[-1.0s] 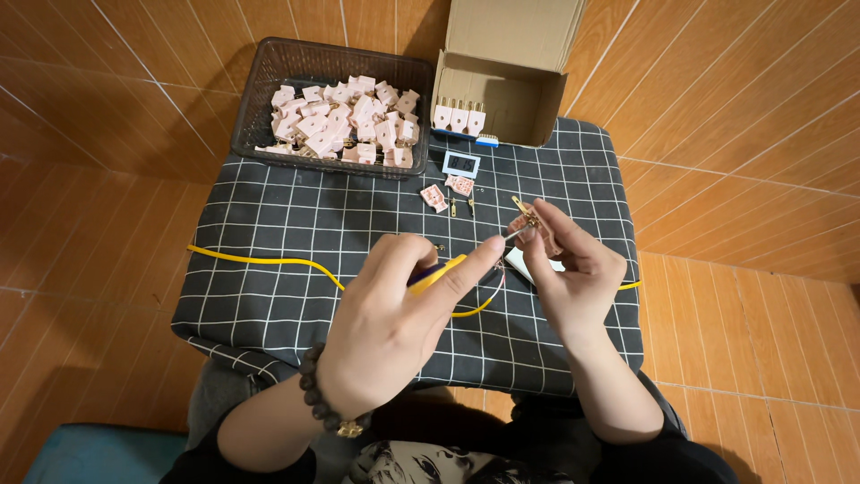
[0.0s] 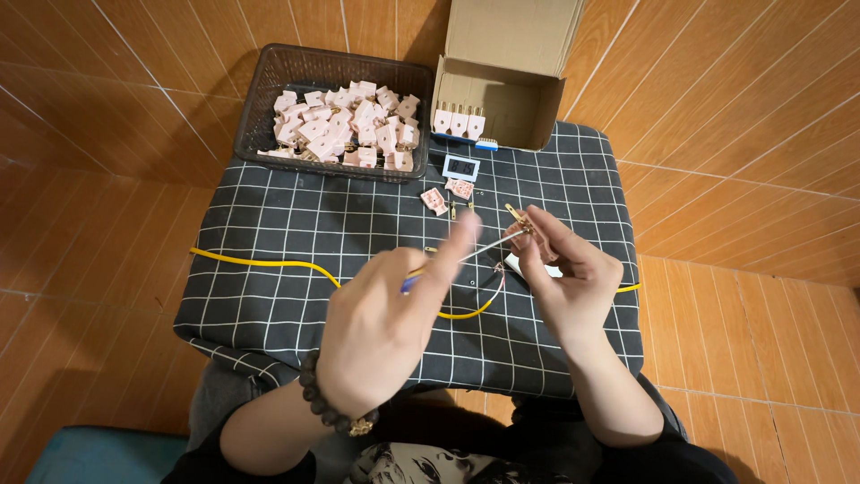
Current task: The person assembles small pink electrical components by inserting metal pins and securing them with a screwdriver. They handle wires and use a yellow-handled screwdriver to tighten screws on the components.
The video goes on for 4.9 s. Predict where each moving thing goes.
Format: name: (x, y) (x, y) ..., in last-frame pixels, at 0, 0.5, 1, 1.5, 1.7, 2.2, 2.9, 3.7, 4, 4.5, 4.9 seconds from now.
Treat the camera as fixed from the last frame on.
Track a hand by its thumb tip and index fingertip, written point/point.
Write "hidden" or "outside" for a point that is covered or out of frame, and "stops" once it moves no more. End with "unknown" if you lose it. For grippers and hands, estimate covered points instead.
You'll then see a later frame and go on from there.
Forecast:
yellow and blue screwdriver: (437, 268) (441, 273) (444, 278) (406, 277) (407, 278) (421, 285) (455, 289) (380, 227) (414, 229) (424, 247) (416, 204)
pink plug housing half: (529, 234) (526, 235) (520, 236) (513, 252) (511, 255) (517, 251) (540, 243) (549, 217) (546, 211) (538, 215) (537, 221)
brass plug pin: (431, 250) (431, 250) (431, 250) (431, 250) (431, 250) (431, 250) (431, 250) (431, 250) (431, 250) (441, 249) (464, 206)
left hand: (412, 264)/(466, 230) (443, 274)/(484, 251) (458, 288)/(489, 263) (412, 284)/(381, 235) (402, 287)/(377, 237) (416, 301)/(408, 251) (464, 300)/(435, 282) (419, 238)/(396, 225) (414, 236)/(416, 229) (428, 248)/(429, 241) (436, 199)/(443, 194)
right hand: (521, 240)/(532, 210) (519, 242)/(531, 211) (513, 243)/(522, 214) (521, 248)/(503, 224) (517, 252)/(499, 226) (520, 249)/(508, 225) (540, 243)/(552, 216) (547, 214)/(547, 194) (547, 217)/(541, 190) (543, 225)/(530, 193) (537, 237)/(526, 198)

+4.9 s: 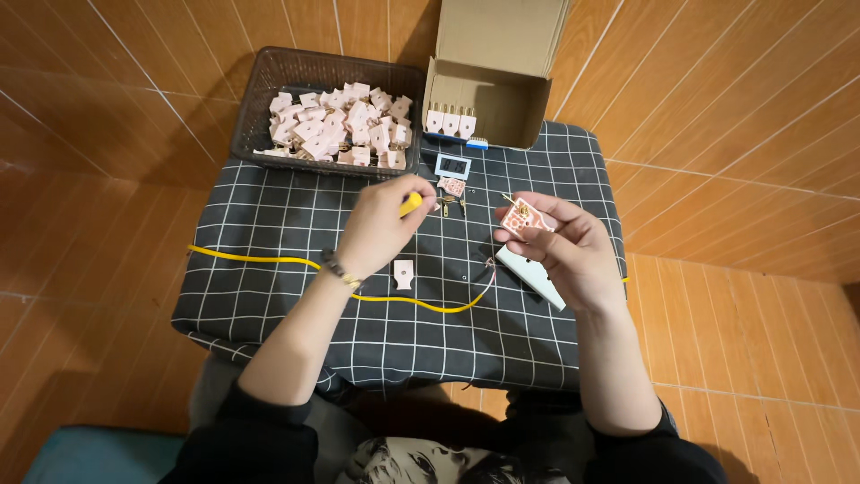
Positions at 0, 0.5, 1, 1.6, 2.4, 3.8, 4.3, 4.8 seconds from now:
yellow and blue screwdriver: (408, 204) (411, 241) (425, 245) (441, 269) (426, 290) (442, 275) (430, 269) (440, 271)
pink plug housing half: (525, 221) (506, 236) (500, 246) (496, 246) (520, 227) (510, 226) stops
brass plug pin: (446, 202) (477, 244) (509, 241) (489, 249) (511, 227) (493, 230) stops
left hand: (428, 200)/(435, 194) (456, 245)/(470, 232) (467, 239)/(479, 231) (443, 256)/(469, 243) (445, 304)/(432, 280) (435, 277)/(482, 258) (457, 283)/(441, 226) (428, 276)/(490, 254)
right hand: (526, 235)/(515, 198) (499, 252)/(494, 212) (495, 259)/(489, 221) (489, 259)/(486, 224) (506, 237)/(519, 201) (498, 230)/(508, 203) stops

